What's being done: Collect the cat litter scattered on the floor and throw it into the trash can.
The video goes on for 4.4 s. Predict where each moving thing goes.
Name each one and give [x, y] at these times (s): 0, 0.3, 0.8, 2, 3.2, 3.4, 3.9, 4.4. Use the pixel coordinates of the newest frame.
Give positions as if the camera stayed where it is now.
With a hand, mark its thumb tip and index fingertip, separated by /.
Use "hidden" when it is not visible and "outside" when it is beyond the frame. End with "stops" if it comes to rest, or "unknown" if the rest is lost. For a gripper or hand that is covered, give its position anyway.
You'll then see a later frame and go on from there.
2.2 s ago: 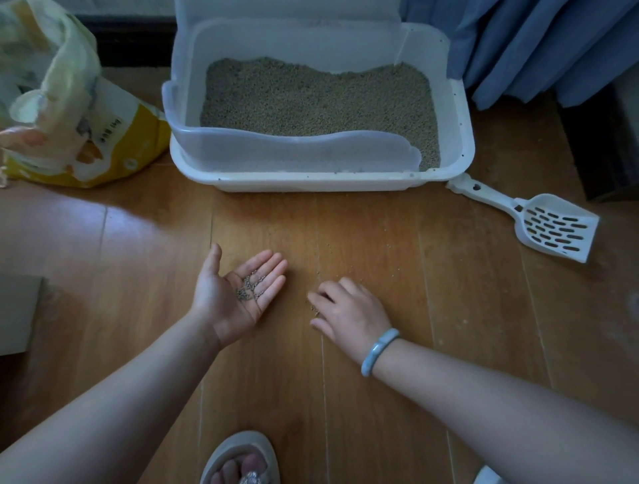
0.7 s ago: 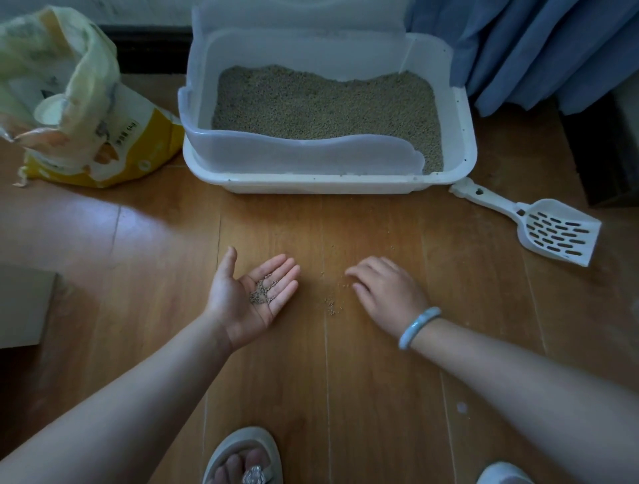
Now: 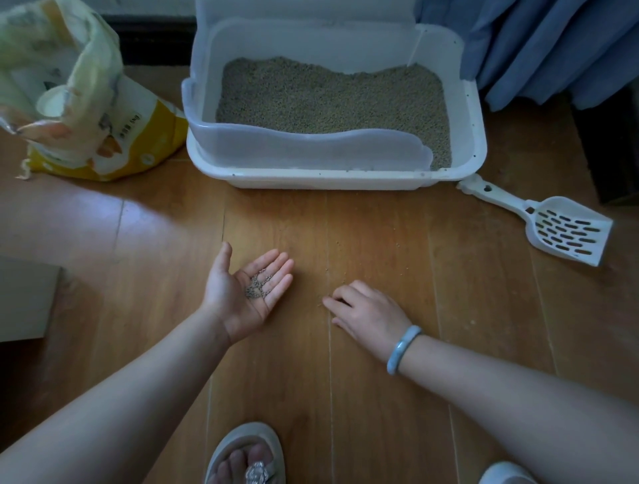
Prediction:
handful of grey cat litter granules: [255, 287] [259, 282] [267, 286] [248, 282] [269, 285] [263, 285] stops
left hand: [231, 240]/[283, 254] [236, 235]/[287, 249] [246, 238]/[298, 255] [221, 238]/[273, 250] [250, 237]/[301, 254] [240, 240]/[290, 254] stops
right hand: [339, 325]/[330, 304] [349, 302]/[341, 305] [318, 257]/[315, 262] [331, 303]/[323, 284] [281, 278]/[281, 276] [328, 274]/[326, 274] [337, 303]/[333, 288] [338, 287]/[340, 292]

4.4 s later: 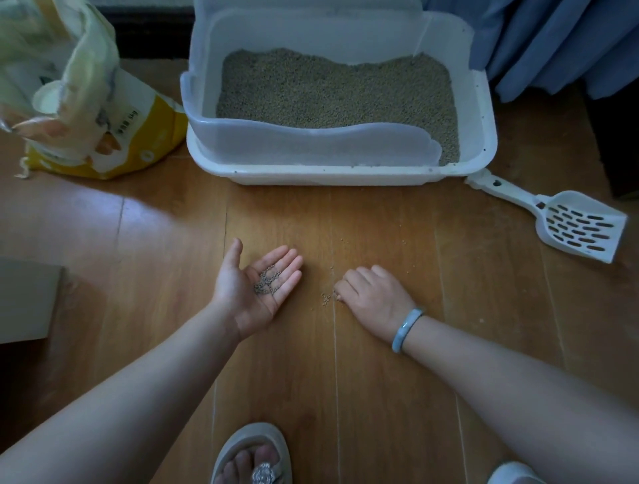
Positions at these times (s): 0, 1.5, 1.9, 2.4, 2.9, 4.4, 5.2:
handful of grey cat litter granules: [266, 282] [265, 284] [269, 286] [264, 286] [265, 283] [264, 286] [275, 292]
left hand: [242, 237]/[292, 251] [240, 238]/[290, 252] [246, 239]/[296, 256] [240, 242]/[290, 256] [242, 240]/[291, 254] [240, 242]/[290, 256] [253, 244]/[302, 263]
right hand: [344, 285]/[345, 290] [328, 295]/[332, 298] [328, 251]/[333, 254] [358, 289]/[355, 276] [333, 290]/[341, 292] [347, 286]/[356, 291] [309, 284]/[298, 277]

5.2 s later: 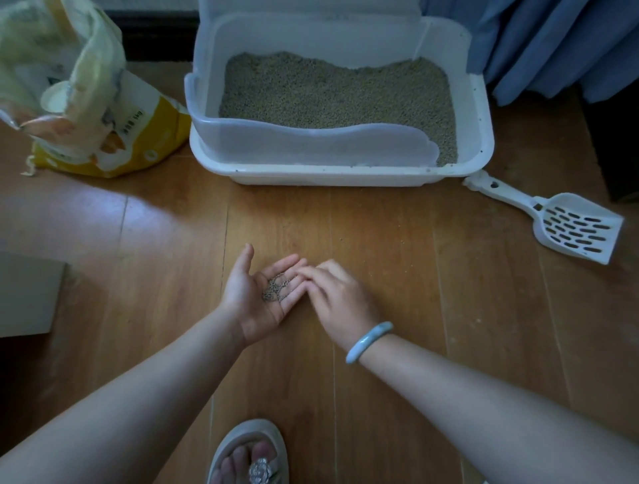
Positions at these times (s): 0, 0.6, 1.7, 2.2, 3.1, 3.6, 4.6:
handful of grey cat litter granules: [275, 289] [268, 286] [251, 291] [253, 287] [254, 290] [250, 285] [250, 283]
left hand: [254, 242]/[301, 261] [246, 241]/[293, 257] [225, 247]/[275, 259] [227, 244]/[276, 257] [231, 246]/[279, 260] [226, 243]/[274, 255] [223, 241]/[274, 254]
right hand: [308, 282]/[297, 275] [340, 293]/[340, 284] [346, 293]/[348, 288] [318, 296]/[324, 297] [351, 267]/[351, 240] [338, 316]/[359, 266] [326, 317]/[323, 266]

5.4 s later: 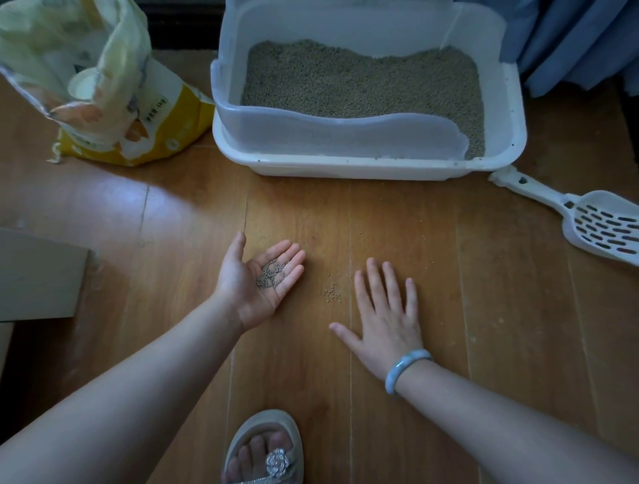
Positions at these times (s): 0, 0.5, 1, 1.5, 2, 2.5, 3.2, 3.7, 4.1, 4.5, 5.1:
left hand: [245, 230]/[295, 244] [242, 230]/[291, 245] [239, 229]/[290, 244] [240, 229]/[290, 243] [242, 231]/[291, 246] [259, 236]/[306, 256] [253, 236]/[301, 253] [254, 238]/[302, 256] [255, 235]/[304, 254] [248, 235]/[297, 252] [255, 236]/[305, 255]
right hand: [332, 319]/[361, 273] [328, 300]/[321, 252] [334, 344]/[354, 286] [331, 304]/[329, 270] [320, 290]/[332, 291] [341, 253]/[345, 264] [332, 297]/[333, 290] [330, 273]/[336, 280] [333, 258]/[321, 256] [319, 305]/[320, 298] [298, 261]/[295, 267]

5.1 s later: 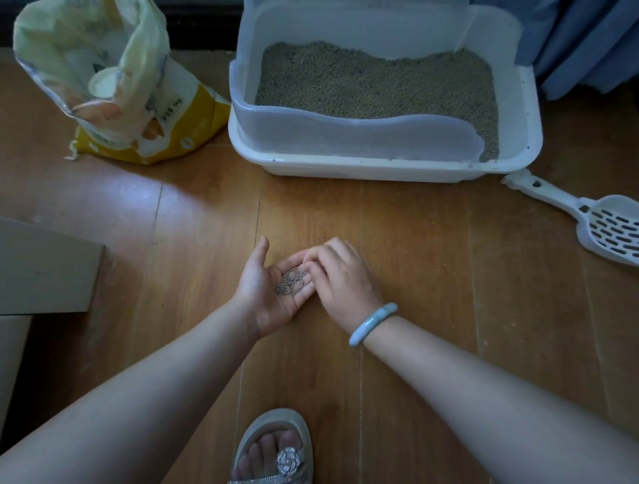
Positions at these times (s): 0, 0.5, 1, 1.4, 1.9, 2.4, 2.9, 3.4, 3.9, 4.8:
handful of grey cat litter granules: [290, 281] [288, 280] [286, 278] [290, 277] [313, 264] [344, 156] hidden hidden hidden hidden
left hand: [269, 234]/[318, 255] [265, 235]/[313, 255] [262, 235]/[310, 254] [266, 234]/[314, 252] [273, 219]/[336, 231] [261, 76]/[372, 79] unknown
right hand: [312, 261]/[308, 266] [374, 288]/[374, 281] [349, 283]/[355, 288] [360, 258]/[358, 265] [337, 251]/[325, 245] [439, 112]/[397, 92] unknown

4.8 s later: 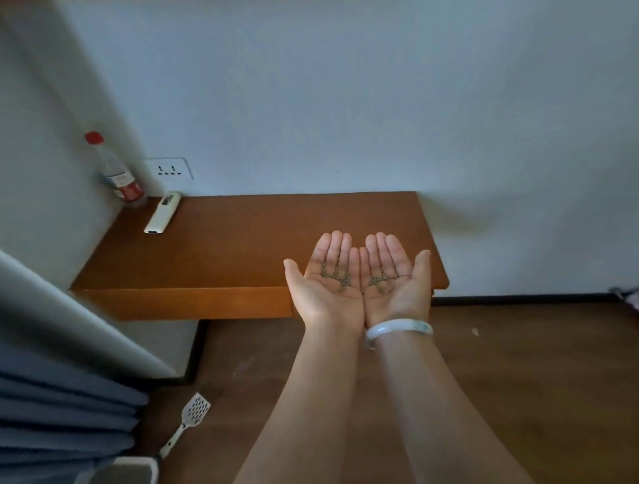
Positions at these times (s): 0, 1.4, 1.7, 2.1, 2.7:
handful of grey cat litter granules: [355, 279] outside outside outside outside
left hand: [290, 257]/[334, 235] outside outside outside outside
right hand: [424, 246]/[380, 236] outside outside outside outside

